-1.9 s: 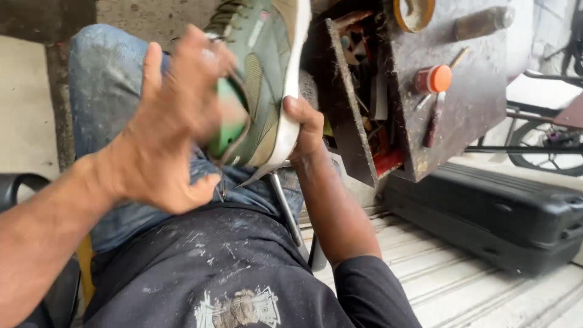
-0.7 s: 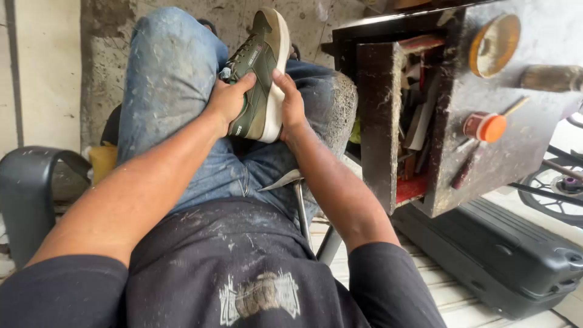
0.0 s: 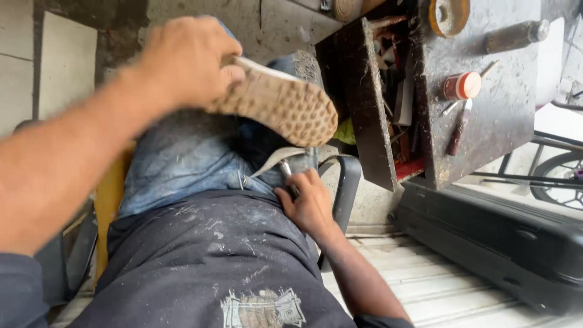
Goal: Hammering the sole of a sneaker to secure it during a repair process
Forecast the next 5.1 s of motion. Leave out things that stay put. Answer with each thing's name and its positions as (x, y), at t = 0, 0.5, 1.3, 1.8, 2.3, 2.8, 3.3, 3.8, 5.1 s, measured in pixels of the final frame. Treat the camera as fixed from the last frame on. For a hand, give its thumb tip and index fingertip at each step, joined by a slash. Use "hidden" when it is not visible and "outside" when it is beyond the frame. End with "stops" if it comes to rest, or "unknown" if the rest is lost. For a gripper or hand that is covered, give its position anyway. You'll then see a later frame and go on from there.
olive green sneaker: (260, 96) (255, 57) (264, 70) (261, 67) (262, 69) (257, 74) (253, 70) (253, 71) (253, 65)
steel cobbler's hammer: (286, 169) (337, 155) (306, 86) (333, 31) (275, 50) (327, 83) (361, 118) (405, 90) (375, 107)
left hand: (238, 80)/(241, 49) (239, 87)/(207, 10) (236, 106)/(212, 29) (226, 108)/(214, 38) (224, 108)/(216, 40) (247, 126)/(240, 20) (278, 103)/(291, 31) (269, 86)/(285, 35) (274, 108)/(285, 30)
right hand: (278, 188)/(292, 182) (346, 185)/(343, 166) (296, 118)/(300, 96) (328, 80)/(316, 80) (285, 91)/(286, 91) (321, 112)/(324, 114) (363, 141)/(357, 142) (387, 119)/(383, 126) (367, 125)/(361, 135)

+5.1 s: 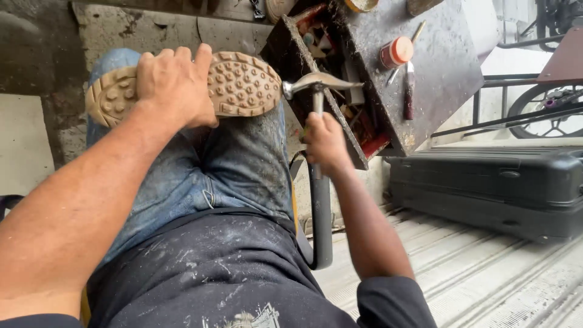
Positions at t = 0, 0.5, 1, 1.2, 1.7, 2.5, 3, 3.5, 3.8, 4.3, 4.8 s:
olive green sneaker: (185, 87) (183, 85) (187, 96) (182, 94) (184, 88) (183, 96) (186, 91) (184, 101) (178, 91) (180, 87) (185, 90)
steel cobbler's hammer: (318, 96) (340, 90) (310, 107) (360, 93) (284, 63) (357, 70) (271, 97) (406, 54) outside (318, 87) (246, 90)
left hand: (219, 123)/(206, 47) (217, 128)/(204, 47) (212, 119)/(208, 44) (212, 124)/(208, 51) (211, 113)/(208, 47) (209, 109)/(208, 48) (214, 135)/(203, 37) (188, 132)/(150, 74) (181, 131)/(148, 74) (189, 131)/(151, 60) (187, 131)/(152, 58)
right hand: (313, 115)/(311, 126) (302, 131)/(303, 130) (304, 131)/(304, 138) (326, 113)/(322, 124) (287, 99)/(289, 107) (337, 102)/(332, 109) (265, 129)/(276, 130) (277, 91)/(270, 95) (242, 48)/(245, 66) (251, 121)/(247, 123) (257, 121)/(268, 119)

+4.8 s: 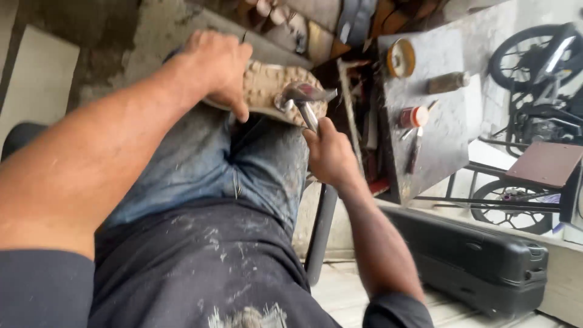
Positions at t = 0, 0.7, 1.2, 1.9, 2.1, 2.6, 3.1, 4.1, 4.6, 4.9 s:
olive green sneaker: (257, 87) (255, 98) (255, 89) (258, 80) (266, 93) (302, 158) (289, 141) (244, 148) stops
steel cobbler's hammer: (303, 103) (299, 75) outside (275, 184) (275, 184) (275, 184) (275, 184) (313, 210) (293, 210) (290, 208)
left hand: (248, 121)/(239, 54) (219, 124)/(217, 63) (217, 119)/(221, 57) (251, 115)/(279, 65) (246, 121)/(282, 67) (268, 169)/(313, 132) (303, 142)/(297, 93) (229, 194)/(280, 153) (262, 204)/(268, 149) (259, 204)/(266, 151)
right hand: (310, 130)/(318, 131) (301, 111)/(300, 121) (303, 72)/(296, 84) (284, 195)/(296, 173) (314, 161)/(342, 133) (330, 144)/(364, 64) (343, 141)/(359, 111) (311, 216)/(314, 199) (282, 207)/(291, 195) (273, 200)/(274, 188)

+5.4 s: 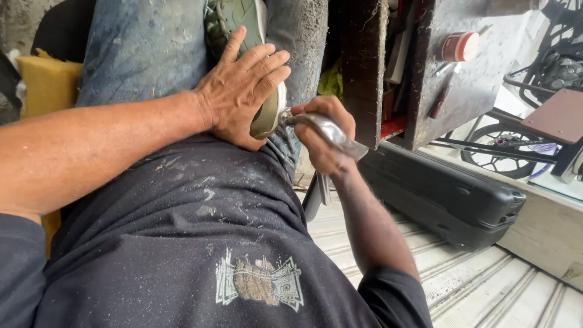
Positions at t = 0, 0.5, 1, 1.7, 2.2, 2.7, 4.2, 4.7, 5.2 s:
olive green sneaker: (250, 59) (250, 57) (251, 59) (298, 64) (256, 89) (274, 80) (262, 76) (267, 77) (262, 71)
steel cobbler's hammer: (323, 135) (325, 96) (323, 74) (378, 120) (376, 102) (365, 98) (378, 77) (372, 82) (385, 49)
left hand: (272, 151)/(287, 68) (266, 144)/(288, 58) (239, 142)/(285, 69) (305, 96)/(336, 27) (335, 90)/(317, 43) (308, 114)/(328, 33) (301, 117)/(318, 40) (302, 123)/(320, 45) (302, 113)/(316, 40)
right hand: (300, 127)/(306, 112) (303, 85)/(302, 76) (305, 61)/(311, 53) (388, 121)/(397, 98) (376, 93)/(386, 80) (372, 90)/(378, 77) (372, 63)/(373, 55) (370, 67)/(370, 60) (366, 39)/(369, 31)

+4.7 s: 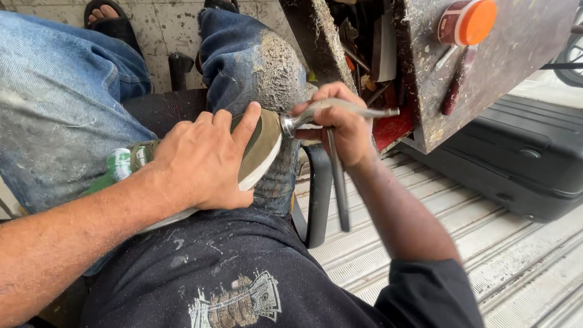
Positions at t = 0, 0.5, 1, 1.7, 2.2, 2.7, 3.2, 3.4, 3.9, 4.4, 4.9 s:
olive green sneaker: (200, 171) (192, 170) (199, 172) (195, 167) (195, 169) (190, 167) (189, 174) (189, 171) (185, 174) (190, 165) (189, 169)
steel cobbler's hammer: (330, 126) (324, 100) (328, 161) (322, 130) (319, 161) (295, 177) (280, 213) (266, 214) (284, 196) (305, 134) (284, 183)
left hand: (255, 199)/(256, 103) (250, 193)/(249, 98) (253, 196)/(255, 100) (249, 191)/(244, 93) (254, 192)/(250, 93) (255, 189)/(242, 86) (241, 213)/(227, 105) (224, 192)/(218, 110) (220, 200)/(209, 107) (231, 196)/(214, 102) (224, 195)/(208, 102)
right hand: (319, 115)/(318, 104) (292, 104)/(293, 91) (311, 159)/(315, 141) (296, 133)/(298, 117) (295, 160)/(299, 144) (271, 170)/(271, 158) (258, 200)/(256, 187) (240, 200)/(238, 188) (259, 187)/(261, 172) (302, 127)/(303, 108) (257, 167)/(261, 156)

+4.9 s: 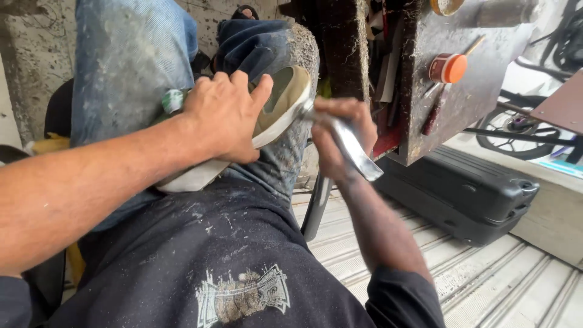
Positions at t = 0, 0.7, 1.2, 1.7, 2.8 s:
olive green sneaker: (232, 129) (225, 129) (216, 148) (223, 140) (216, 104)
steel cobbler's hammer: (337, 138) (278, 174) (280, 206) (275, 198) (316, 179)
left hand: (258, 159)/(264, 75) (249, 152)/(253, 72) (256, 153)/(260, 84) (262, 115)/(260, 76) (243, 75)/(232, 40)
right hand: (315, 125)/(325, 113) (261, 152)/(262, 146) (265, 184)/(268, 175) (252, 182)/(254, 175) (316, 175)/(317, 157)

